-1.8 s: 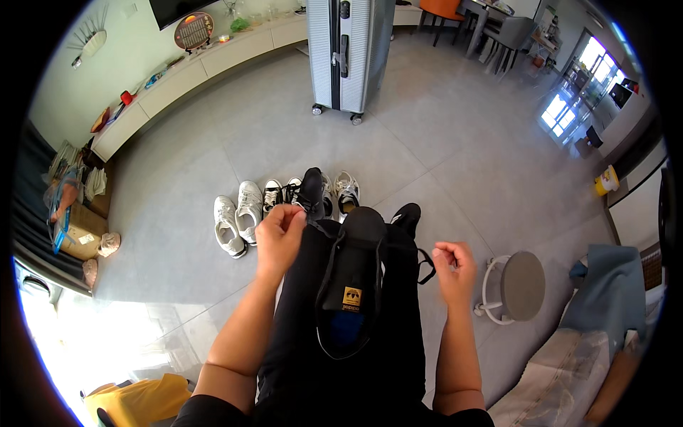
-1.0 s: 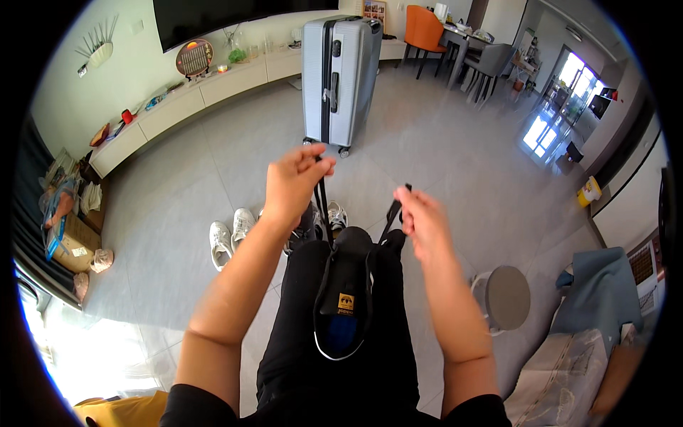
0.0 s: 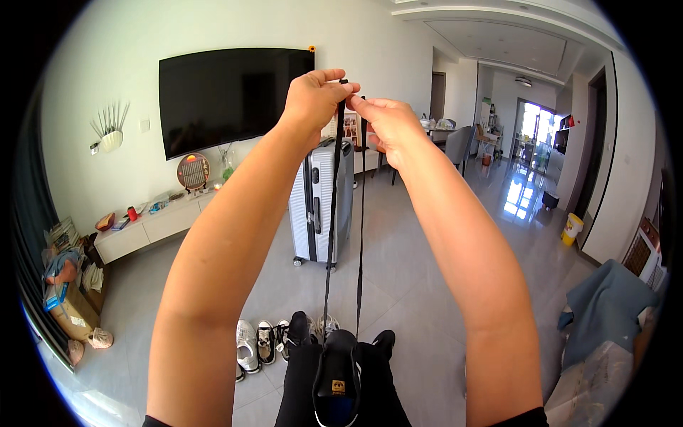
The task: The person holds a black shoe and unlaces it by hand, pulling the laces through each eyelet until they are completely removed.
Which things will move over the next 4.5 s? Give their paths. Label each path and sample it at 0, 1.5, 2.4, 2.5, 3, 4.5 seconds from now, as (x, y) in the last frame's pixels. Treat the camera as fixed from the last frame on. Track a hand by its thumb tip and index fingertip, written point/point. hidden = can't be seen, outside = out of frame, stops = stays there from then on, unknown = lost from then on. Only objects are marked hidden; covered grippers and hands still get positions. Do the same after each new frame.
black sneaker with white stripes and yellow tongue label: (338, 381) outside (337, 379) (337, 379) (333, 374) (332, 373)
black shoelace: (347, 203) (333, 146) (405, 345) (390, 339) (326, 354) (307, 352)
left hand: (348, 85)/(341, 76) outside (232, 275)/(240, 275) (279, 318)/(281, 320) (319, 355)/(316, 356) (317, 353)/(317, 355)
right hand: (352, 98)/(351, 110) outside/(319, 30) (429, 278)/(422, 278) (404, 301)/(397, 299) (335, 355)/(335, 353) (328, 358)/(331, 353)

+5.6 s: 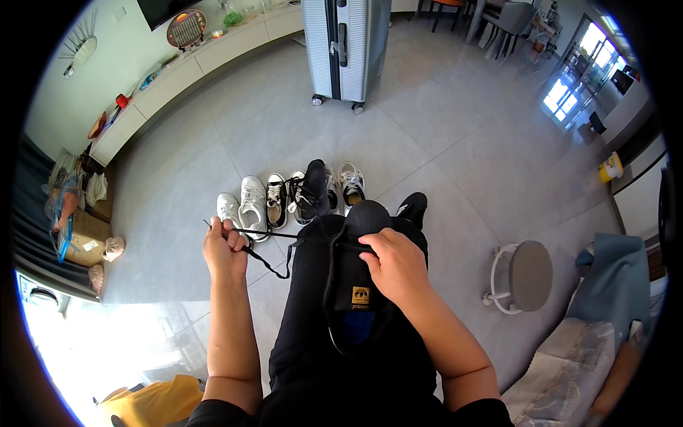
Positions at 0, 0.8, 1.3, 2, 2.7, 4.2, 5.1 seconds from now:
black shoelace: (272, 237) (306, 246) (288, 262) (312, 247) (298, 248) (291, 256) (313, 225)
left hand: (218, 216)/(225, 219) (298, 247)/(300, 256) (265, 263)/(262, 268) (307, 251)/(306, 245) (304, 253)/(304, 238) (281, 253)/(283, 255) (312, 220)/(315, 222)
right hand: (365, 254)/(365, 242) (366, 254)/(365, 249) (362, 253)/(364, 247) (360, 250)/(362, 246) (356, 254)/(360, 243) (356, 257)/(355, 249) (347, 266)/(357, 242)

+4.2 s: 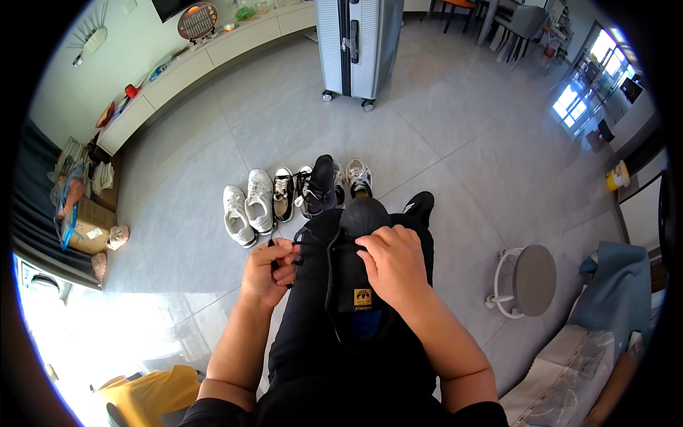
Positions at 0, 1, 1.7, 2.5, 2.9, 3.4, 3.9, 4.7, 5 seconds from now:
black sneaker with white stripes and yellow tongue label: (361, 275) (361, 265) (374, 271) (355, 270) (362, 268) (359, 273) (354, 273) (350, 272) (347, 273)
black shoelace: (297, 248) (320, 217) (337, 278) (327, 239) (327, 273) (323, 274) (309, 267) (320, 264) (310, 262)
left hand: (286, 245)/(288, 247) (320, 212)/(323, 214) (351, 286)/(352, 280) (317, 222)/(322, 230) (338, 263)/(336, 247) (333, 268)/(330, 266) (320, 268)/(318, 265) (322, 271)/(324, 271) (317, 262)/(312, 266)
right hand: (363, 251)/(361, 243) (353, 260)/(364, 236) (384, 250)/(384, 248) (353, 244)/(362, 244) (358, 263)/(369, 263) (375, 268)/(386, 260) (366, 257)/(373, 251) (345, 273)/(360, 272) (358, 263)/(362, 253)

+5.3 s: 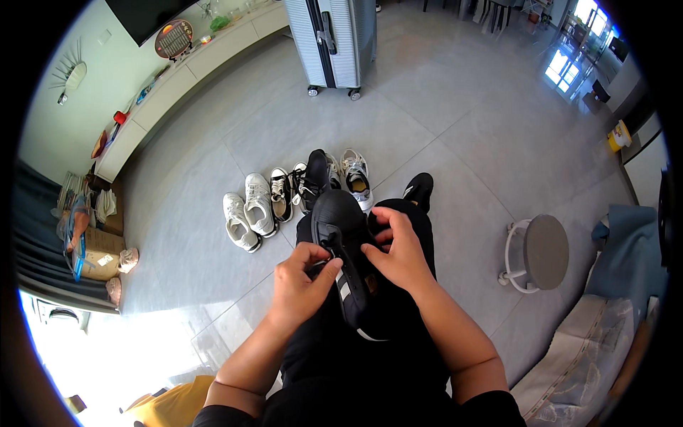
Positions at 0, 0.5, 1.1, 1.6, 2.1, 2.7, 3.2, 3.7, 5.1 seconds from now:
black sneaker with white stripes and yellow tongue label: (350, 265) (354, 265) (364, 265) (368, 262) (375, 262) (372, 262) (373, 262) (368, 256) (338, 267)
black shoelace: (324, 257) (370, 254) (356, 233) (360, 231) (369, 232) (368, 224) (372, 237) (302, 256) (398, 170)
left hand: (338, 260)/(325, 256) (364, 253)/(365, 241) (351, 236)/(352, 233) (356, 235)/(353, 230) (364, 235)/(363, 230) (362, 229)/(362, 223) (346, 230)/(347, 230) (368, 272)/(367, 258) (287, 233)/(287, 233)
right hand: (370, 245)/(374, 213) (378, 258)/(384, 227) (378, 229)/(378, 223) (377, 233)/(378, 228) (385, 219)/(387, 215) (389, 226)/(381, 223) (408, 239)/(402, 235) (405, 249)/(398, 244) (456, 101)/(430, 93)

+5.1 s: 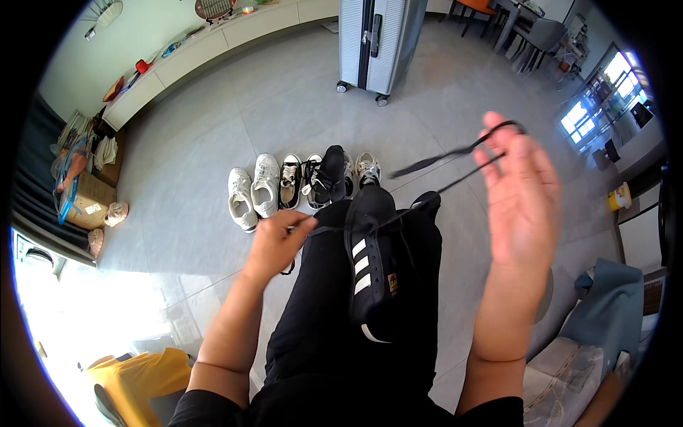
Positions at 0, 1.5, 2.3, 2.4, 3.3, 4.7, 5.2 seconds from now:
black sneaker with white stripes and yellow tongue label: (372, 265) (379, 267) (389, 270) (388, 270) (384, 266) stops
black shoelace: (448, 186) (397, 242) (405, 248) (403, 248) (402, 239) (406, 241) (436, 243)
left hand: (310, 222)/(309, 221) (393, 242)/(394, 237) (397, 248)/(397, 244) (395, 247)/(395, 244) (394, 244)/(397, 238) (390, 249)/(393, 239) (384, 250)/(386, 240)
right hand: (523, 144)/(503, 131) (397, 256)/(401, 240) (412, 264)/(410, 254) (411, 264)/(409, 254) (407, 242)/(404, 239) (412, 248)/(415, 243) (470, 243)/(472, 247)

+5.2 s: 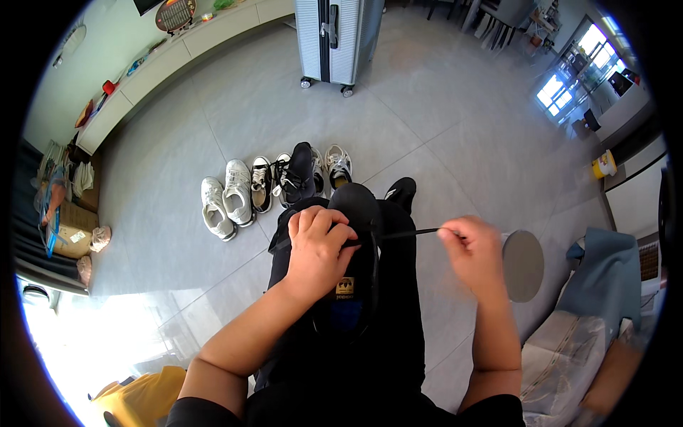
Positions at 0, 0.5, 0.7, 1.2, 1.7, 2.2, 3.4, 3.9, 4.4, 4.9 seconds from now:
black shoelace: (406, 234) (371, 233) (384, 239) (403, 237) (414, 236) (380, 243) (424, 237) (415, 225) (385, 238) (418, 233)
left hand: (351, 246)/(351, 236) (354, 245)/(354, 233) (359, 249)/(361, 236) (362, 247)/(362, 241) (365, 245)/(362, 241) (324, 230)/(320, 228) (354, 246)/(354, 238) (360, 246)/(359, 235) (360, 244)/(359, 233) (357, 244)/(353, 237)
right hand: (443, 229)/(446, 233) (382, 247)/(381, 225) (384, 243)/(384, 229) (414, 235)/(415, 227) (416, 237)/(414, 222) (386, 244)/(388, 250) (449, 230)/(448, 243) (439, 203)/(435, 209) (386, 240)/(391, 235) (440, 237)/(445, 232)

